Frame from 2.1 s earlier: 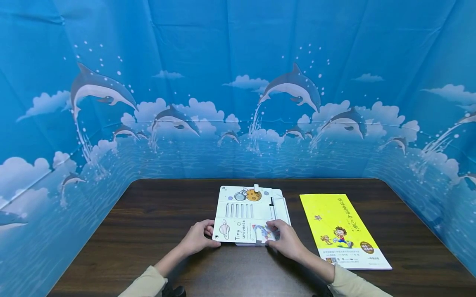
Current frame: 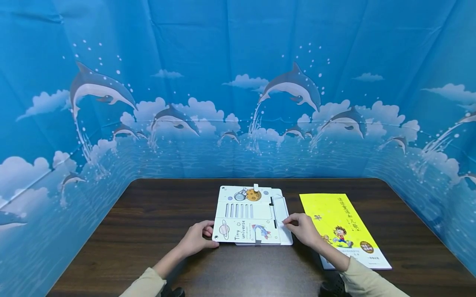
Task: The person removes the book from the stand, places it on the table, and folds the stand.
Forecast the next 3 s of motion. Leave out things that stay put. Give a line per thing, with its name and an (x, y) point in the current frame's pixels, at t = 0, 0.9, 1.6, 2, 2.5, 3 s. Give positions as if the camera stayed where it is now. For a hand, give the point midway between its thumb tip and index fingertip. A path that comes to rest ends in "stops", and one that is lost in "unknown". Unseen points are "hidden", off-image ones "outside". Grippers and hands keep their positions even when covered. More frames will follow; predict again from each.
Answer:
right hand: (278, 224) (274, 226) (252, 235) (250, 235) (252, 224) (261, 198)

